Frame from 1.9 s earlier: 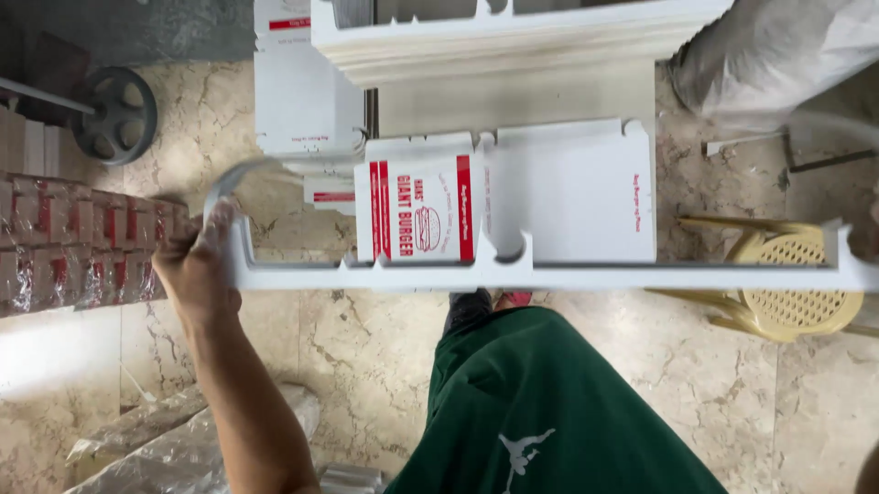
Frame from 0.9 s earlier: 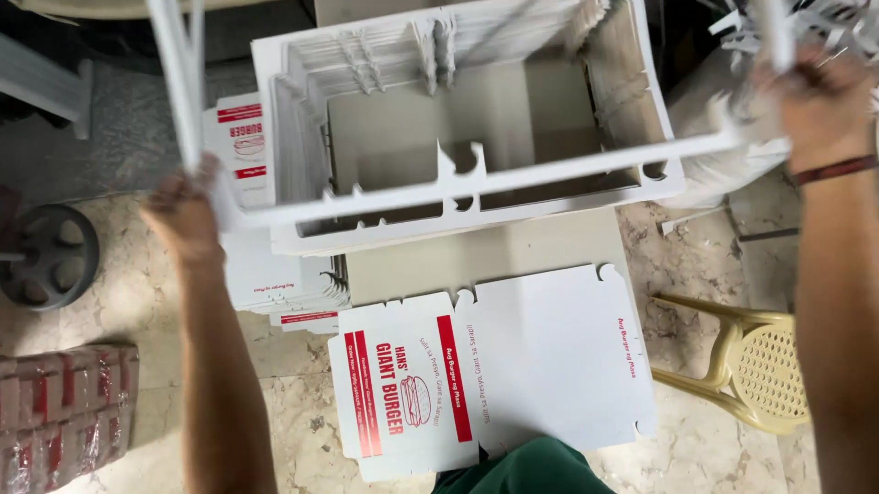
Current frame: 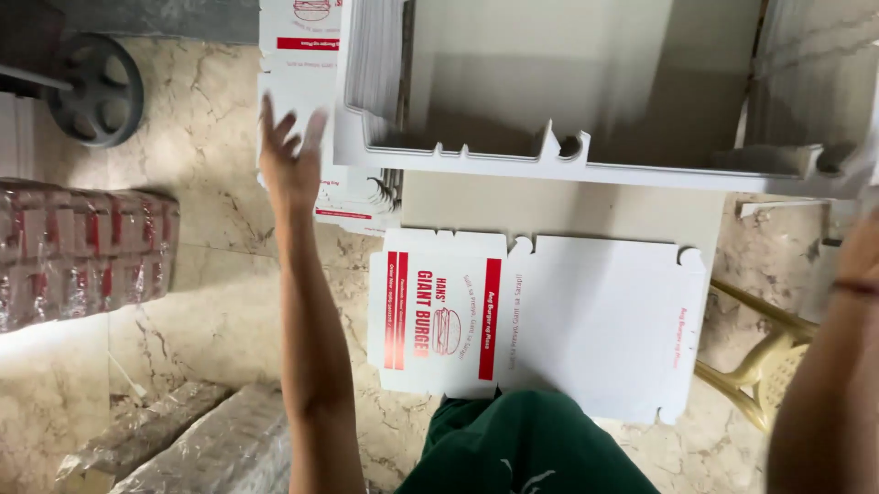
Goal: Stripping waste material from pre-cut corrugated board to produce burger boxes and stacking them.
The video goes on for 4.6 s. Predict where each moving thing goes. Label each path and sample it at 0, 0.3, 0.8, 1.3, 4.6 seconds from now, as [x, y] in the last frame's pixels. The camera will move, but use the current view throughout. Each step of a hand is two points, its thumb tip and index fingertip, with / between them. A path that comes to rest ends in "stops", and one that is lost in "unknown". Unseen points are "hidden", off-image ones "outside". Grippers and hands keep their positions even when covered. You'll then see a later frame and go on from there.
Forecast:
bundle of die-cut burger box blanks: [536, 322] [538, 327] [513, 378] [313, 395] hidden
left hand: [327, 120]/[271, 104] [386, 328]/[379, 310] [353, 394]/[355, 372] [231, 411]/[232, 396] unknown

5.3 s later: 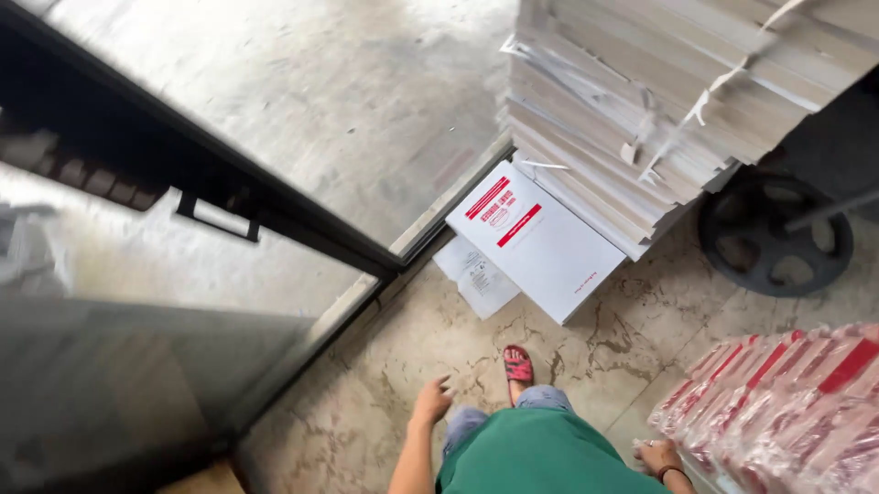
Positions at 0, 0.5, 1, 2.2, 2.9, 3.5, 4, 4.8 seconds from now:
stack of printed burger box sheets: [536, 240] [536, 240] [536, 240] [537, 245] [533, 250] [536, 260] stops
left hand: [457, 391]/[452, 375] [458, 291]/[465, 287] [463, 218]/[459, 210] [478, 207]/[465, 206] [477, 221]/[463, 220] [503, 220]/[501, 210] [548, 230]/[543, 224] [528, 228]/[524, 217]
right hand: [632, 440]/[631, 456] [534, 382]/[528, 400] [506, 286]/[510, 300] [538, 290]/[533, 301] [546, 297]/[540, 309] [541, 301]/[530, 310] [536, 297]/[522, 304] [528, 313]/[527, 321]

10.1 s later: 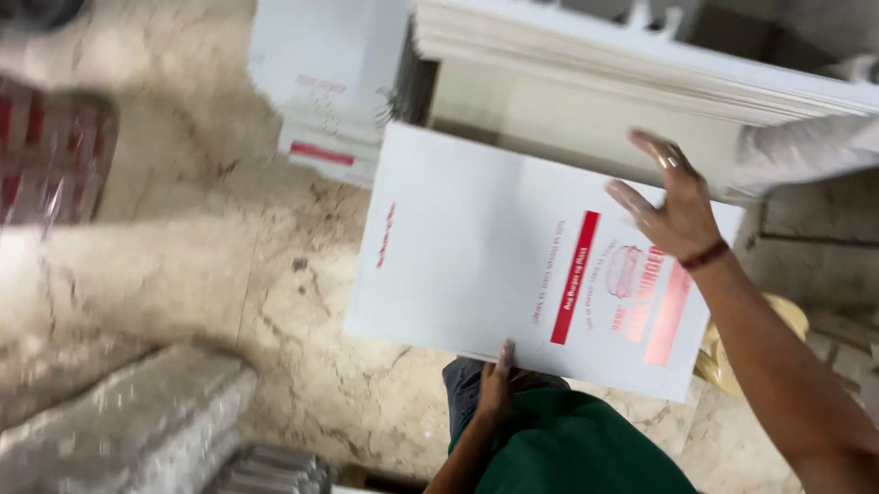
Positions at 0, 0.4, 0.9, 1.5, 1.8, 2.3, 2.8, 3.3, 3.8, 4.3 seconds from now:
stack of printed burger box sheets: [538, 261] [527, 261] [534, 248] [545, 230] [547, 227] [543, 228] [549, 228] [562, 233] [579, 229] [595, 243]
left hand: [504, 347]/[504, 339] [324, 323]/[314, 308] [375, 288]/[375, 280] [391, 265]/[381, 257] [398, 265]/[384, 252] [401, 269]/[387, 252] [401, 277]/[382, 259] [579, 348]/[580, 286] [655, 339]/[688, 316] [650, 405]/[656, 364]
right hand: [611, 185]/[632, 140] [717, 374]/[706, 378] [702, 350]/[685, 362] [718, 324]/[707, 334] [698, 324]/[704, 326] [687, 323]/[703, 336] [714, 324]/[725, 335] [723, 330]/[722, 332] [754, 354]/[723, 339] [811, 354]/[747, 325]

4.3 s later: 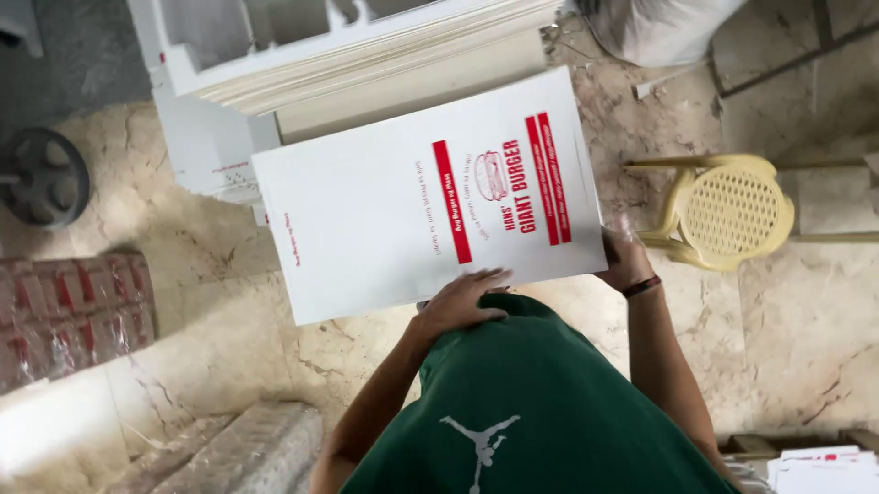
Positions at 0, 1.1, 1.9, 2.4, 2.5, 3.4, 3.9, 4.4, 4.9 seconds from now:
stack of printed burger box sheets: [433, 199] [418, 229] [426, 221] [420, 208] [419, 207] [412, 212] [426, 213] [419, 223] [408, 235]
left hand: [503, 314]/[507, 278] [370, 338]/[377, 343] [564, 258]/[535, 196] [523, 174]/[513, 124] [519, 151]/[512, 112] [512, 223]/[536, 171] [512, 216]/[533, 168] [518, 232]/[514, 215] [428, 335]/[441, 305]
right hand: [606, 215]/[571, 211] [611, 283]/[599, 287] [567, 282]/[557, 303] [599, 248]/[587, 259] [588, 216]/[580, 236] [561, 107]/[569, 116] [528, 144]/[545, 135] [631, 146]/[632, 151] [443, 300]/[454, 285]

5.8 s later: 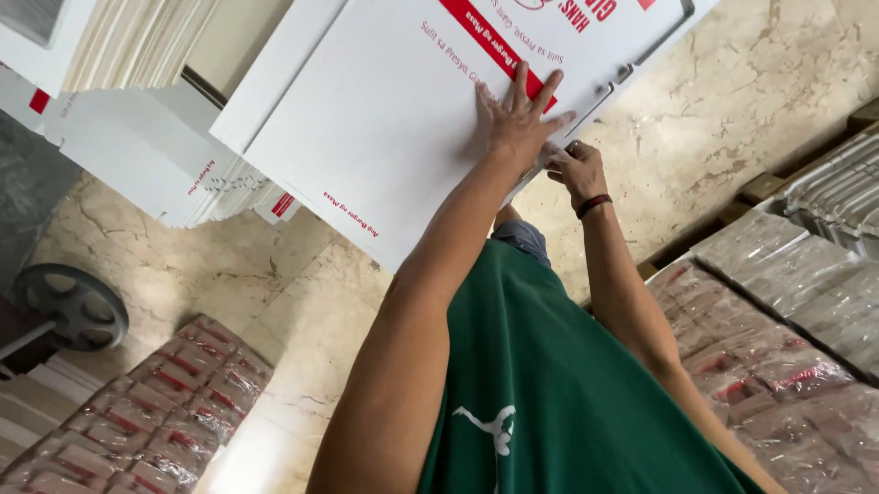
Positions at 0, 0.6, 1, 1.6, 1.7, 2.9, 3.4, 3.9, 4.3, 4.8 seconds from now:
stack of printed burger box sheets: [439, 89] [453, 78] [476, 82] [478, 90] [479, 82] [417, 150] [403, 174] [404, 170] [404, 198] [414, 169]
left hand: [516, 151]/[573, 119] [520, 155]/[549, 99] [533, 157]/[561, 91] [495, 170]/[535, 112] [495, 170]/[533, 114] [409, 274]/[421, 218] [408, 266]/[431, 210] [390, 255]/[429, 209] [380, 243]/[421, 200] [389, 236]/[429, 197]
right hand: [547, 155]/[554, 162] [548, 170]/[548, 170] [547, 153]/[547, 184] [530, 158]/[543, 175] [548, 168]/[552, 193] [542, 191]/[532, 182] [424, 290]/[428, 296] [429, 278]/[419, 280] [396, 289]/[399, 283] [394, 280]/[396, 296]

